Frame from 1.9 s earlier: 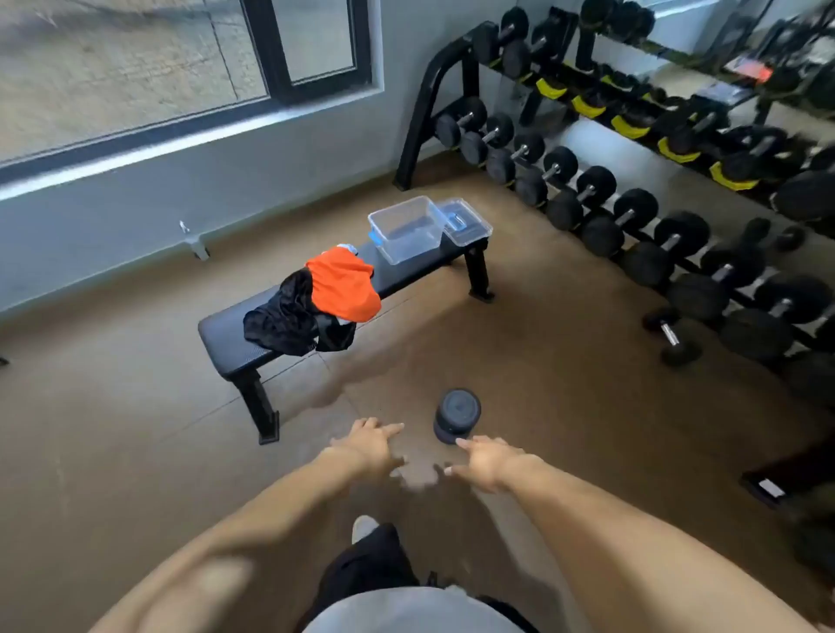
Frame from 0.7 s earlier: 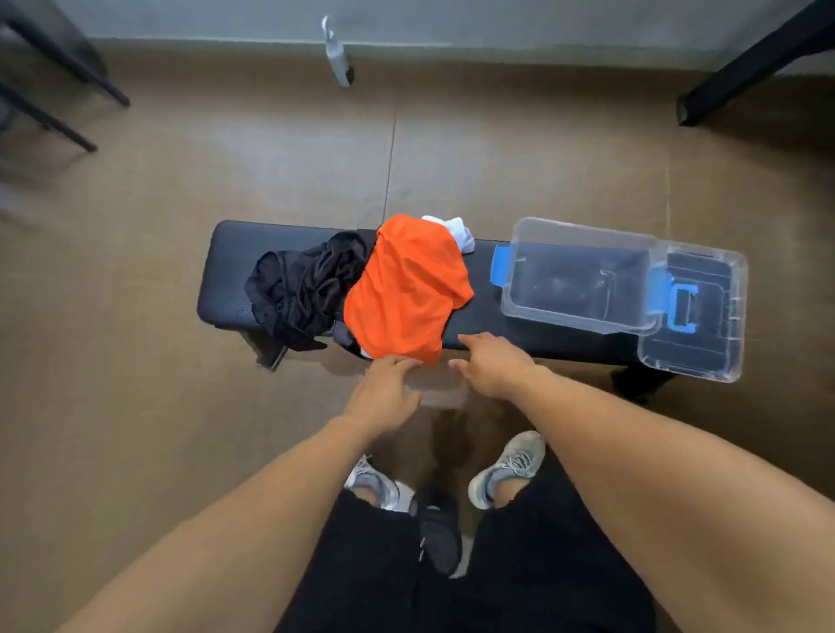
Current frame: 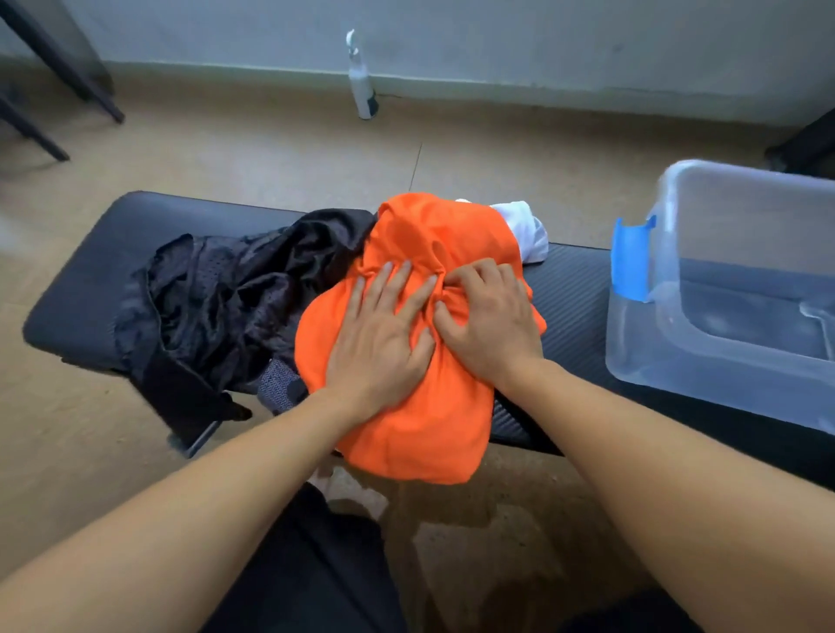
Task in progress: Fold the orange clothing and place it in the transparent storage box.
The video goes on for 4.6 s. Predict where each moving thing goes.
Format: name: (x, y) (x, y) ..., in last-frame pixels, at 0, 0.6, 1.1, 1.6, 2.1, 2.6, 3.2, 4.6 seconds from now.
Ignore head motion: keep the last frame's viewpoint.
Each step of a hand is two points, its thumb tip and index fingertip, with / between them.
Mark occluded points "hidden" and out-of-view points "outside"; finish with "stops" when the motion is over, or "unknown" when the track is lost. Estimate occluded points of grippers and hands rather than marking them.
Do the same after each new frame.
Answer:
orange shirt: (424, 337) (422, 341) (384, 365) (308, 376) (321, 403) (325, 368) (350, 401) (360, 373)
left hand: (428, 327)/(430, 276) (432, 335)/(431, 278) (371, 211)/(387, 248) (264, 237)/(303, 260) (318, 351)/(296, 214) (289, 246)/(309, 259) (354, 261)/(386, 293) (230, 202)/(258, 215)
right hand: (441, 303)/(450, 288) (469, 275)/(512, 262) (408, 249)/(445, 283) (335, 316)/(317, 232) (306, 291)/(329, 252) (444, 247)/(426, 223) (373, 263)/(388, 257) (504, 160)/(496, 183)

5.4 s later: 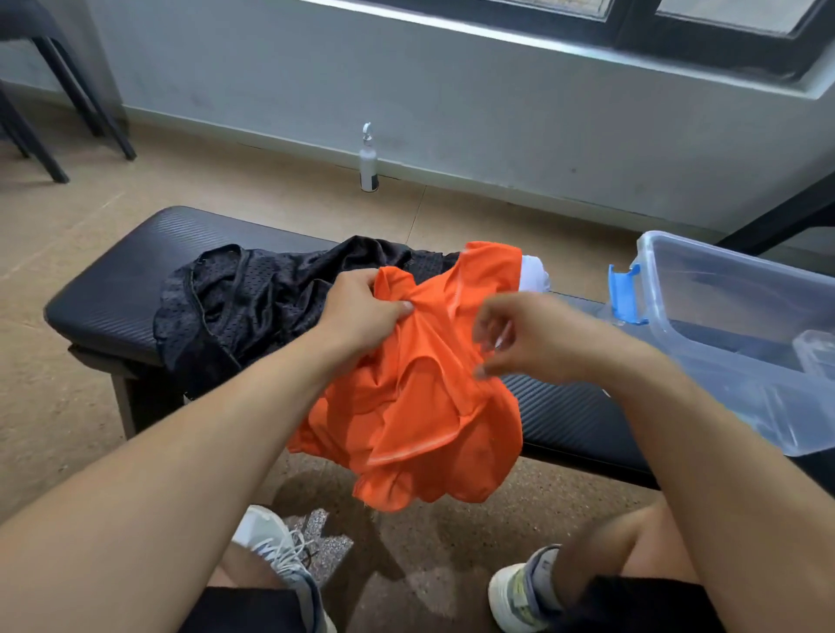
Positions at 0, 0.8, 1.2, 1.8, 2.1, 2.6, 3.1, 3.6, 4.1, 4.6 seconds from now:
orange shirt: (424, 385) (412, 380) (425, 383) (394, 354) (404, 347) (453, 400) (430, 357) (412, 404) (405, 407) (409, 365)
left hand: (409, 305)/(409, 292) (407, 248)/(419, 270) (444, 261)/(456, 305) (327, 207)/(334, 221) (302, 212)/(310, 221) (330, 272)/(365, 284) (337, 264)/(345, 262) (436, 261)/(423, 270) (447, 242)/(434, 288) (411, 260)/(441, 258)
right hand: (478, 380)/(478, 343) (449, 318)/(461, 306) (445, 300)/(442, 283) (463, 350)/(507, 321) (518, 303)/(528, 316) (672, 349)/(715, 275) (555, 267)/(547, 254) (450, 285)/(461, 284) (429, 307)/(425, 268) (486, 331)/(459, 290)

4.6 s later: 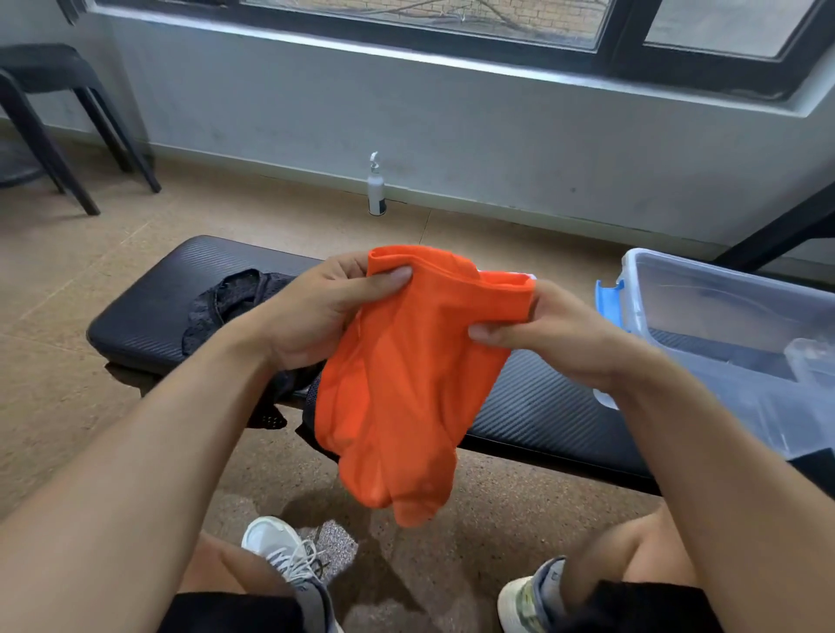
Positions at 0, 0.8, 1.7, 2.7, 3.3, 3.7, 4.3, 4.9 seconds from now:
orange shirt: (407, 372) (423, 384) (475, 267) (413, 330) (408, 335) (401, 333) (333, 337) (331, 339)
left hand: (407, 281)/(433, 279) (449, 253)/(473, 259) (382, 325)/(393, 312) (266, 253)/(261, 263) (310, 329)/(269, 327) (299, 295)/(276, 297) (264, 271)/(261, 298) (258, 301)/(242, 265)
right hand: (473, 340)/(451, 306) (442, 294)/(481, 267) (619, 88)/(605, 99) (554, 273)/(566, 291) (530, 269)/(537, 286) (497, 260)/(502, 278) (277, 324)/(269, 301) (372, 336)/(403, 339)

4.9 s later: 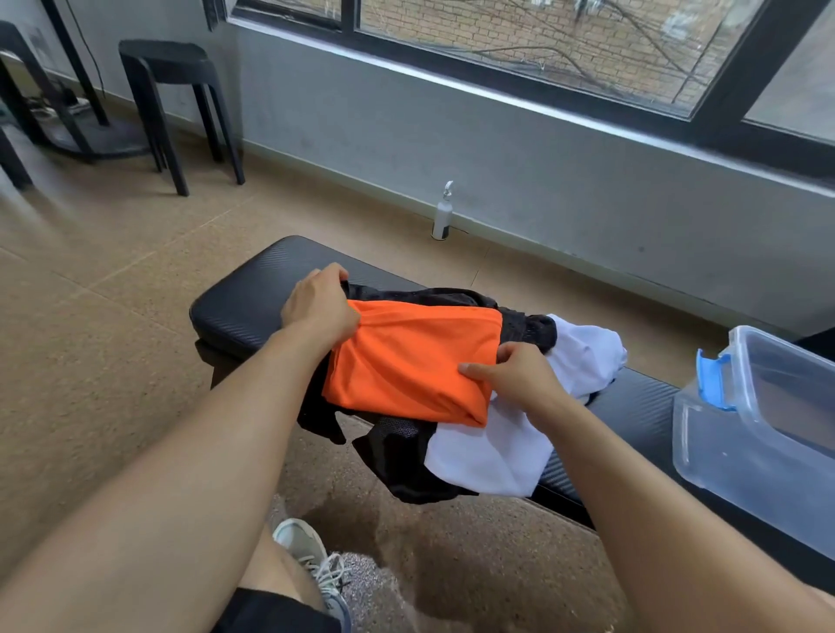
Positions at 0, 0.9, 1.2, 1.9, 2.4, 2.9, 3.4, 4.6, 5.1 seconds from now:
orange shirt: (415, 360) (568, 394) (575, 415) (578, 433) (585, 437) (633, 399) (643, 383) (829, 417) (766, 442)
left hand: (354, 310)/(344, 273) (494, 337)/(499, 315) (516, 372)/(529, 348) (547, 412)/(535, 400) (555, 429)/(591, 352) (616, 379)/(595, 371) (625, 320)/(610, 316) (779, 421)/(760, 349) (798, 441)/(774, 360)
right hand: (457, 366)/(485, 374) (610, 348)/(605, 316) (599, 387)/(570, 346) (595, 444)/(593, 402) (585, 458)/(596, 441) (640, 395)/(641, 354) (639, 338)/(648, 330) (822, 399)/(815, 394) (768, 430)/(776, 432)

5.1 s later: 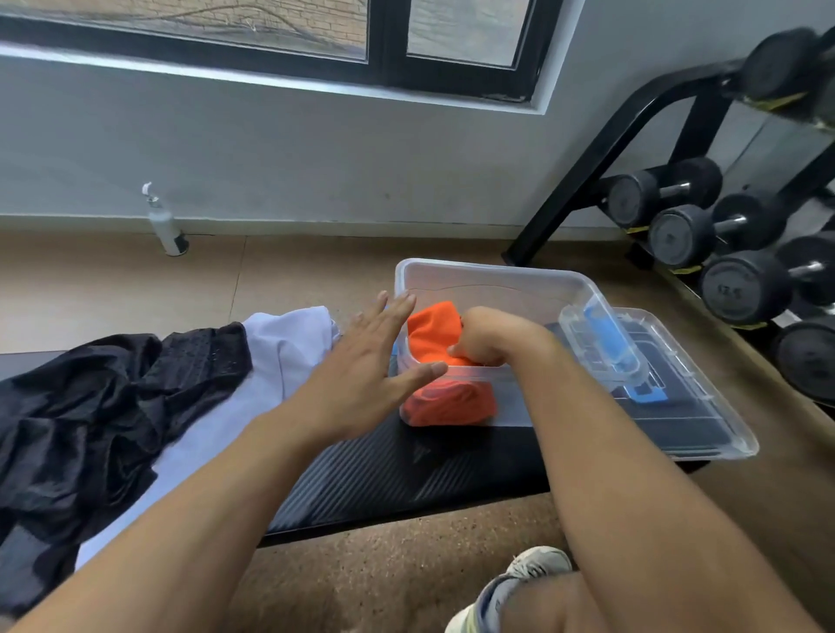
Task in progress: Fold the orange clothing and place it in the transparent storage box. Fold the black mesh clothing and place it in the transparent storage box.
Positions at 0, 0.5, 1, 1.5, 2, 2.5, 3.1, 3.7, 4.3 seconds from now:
orange shirt: (444, 365) (447, 374) (424, 382) stops
black mesh garment: (98, 424) (98, 424) (98, 424) (98, 424) outside outside (109, 423) (107, 475) (145, 467)
left hand: (442, 365)/(415, 290) (439, 366)/(412, 292) (365, 368)/(332, 298) (186, 452)/(158, 383) (146, 417)/(149, 406) (162, 369)/(175, 374) (199, 413)/(178, 347) (118, 393)/(175, 351) (66, 454)/(16, 445)
right hand: (453, 348)/(466, 342) (455, 406)/(426, 330) (409, 308)/(410, 235) (272, 429)/(264, 360) (291, 423)/(296, 404) (215, 398)/(218, 401) (326, 238)/(320, 230) (215, 432)/(210, 349) (307, 360)/(276, 325)

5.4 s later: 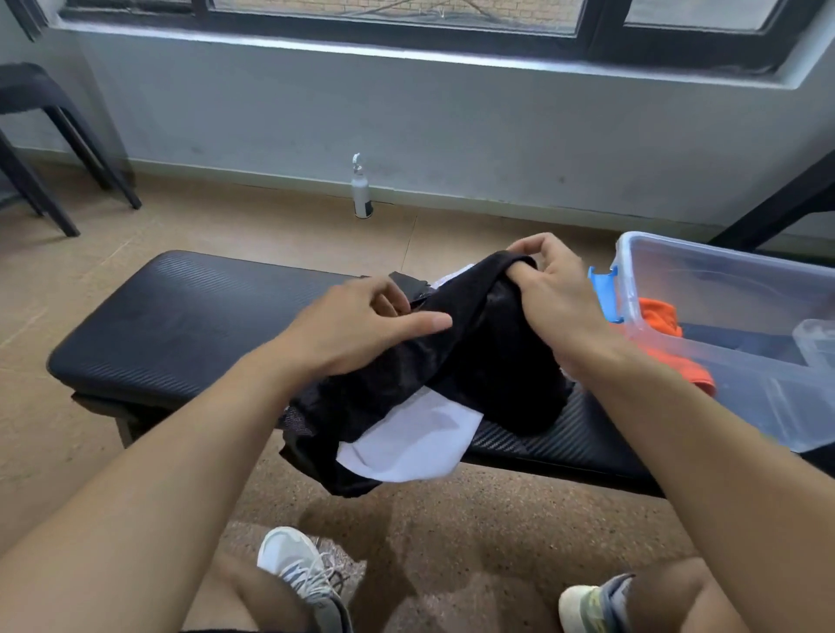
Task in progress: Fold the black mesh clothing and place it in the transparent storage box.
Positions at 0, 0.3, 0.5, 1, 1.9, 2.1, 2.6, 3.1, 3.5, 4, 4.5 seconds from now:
black mesh garment: (450, 352) (454, 342) (437, 347) (432, 338) (436, 367) (438, 364) (442, 365) (472, 326) (500, 293) (511, 302) (505, 288)
left hand: (448, 315)/(412, 318) (415, 300)/(407, 311) (408, 263)/(403, 266) (392, 233)/(380, 255) (374, 345)/(392, 309) (408, 360)/(400, 337) (431, 333)/(431, 329) (449, 245)/(430, 272) (451, 106)/(388, 113) (369, 18)/(338, 58) (430, 61)/(425, 68)
right hand: (510, 262)/(505, 254) (518, 275)/(523, 239) (470, 302)/(467, 272) (461, 280)/(463, 292) (465, 304)/(504, 331) (476, 394)/(488, 349) (452, 394)/(474, 371) (556, 196)/(538, 199) (605, 59)/(627, 100) (543, 54)/(572, 71) (531, 58)/(528, 78)

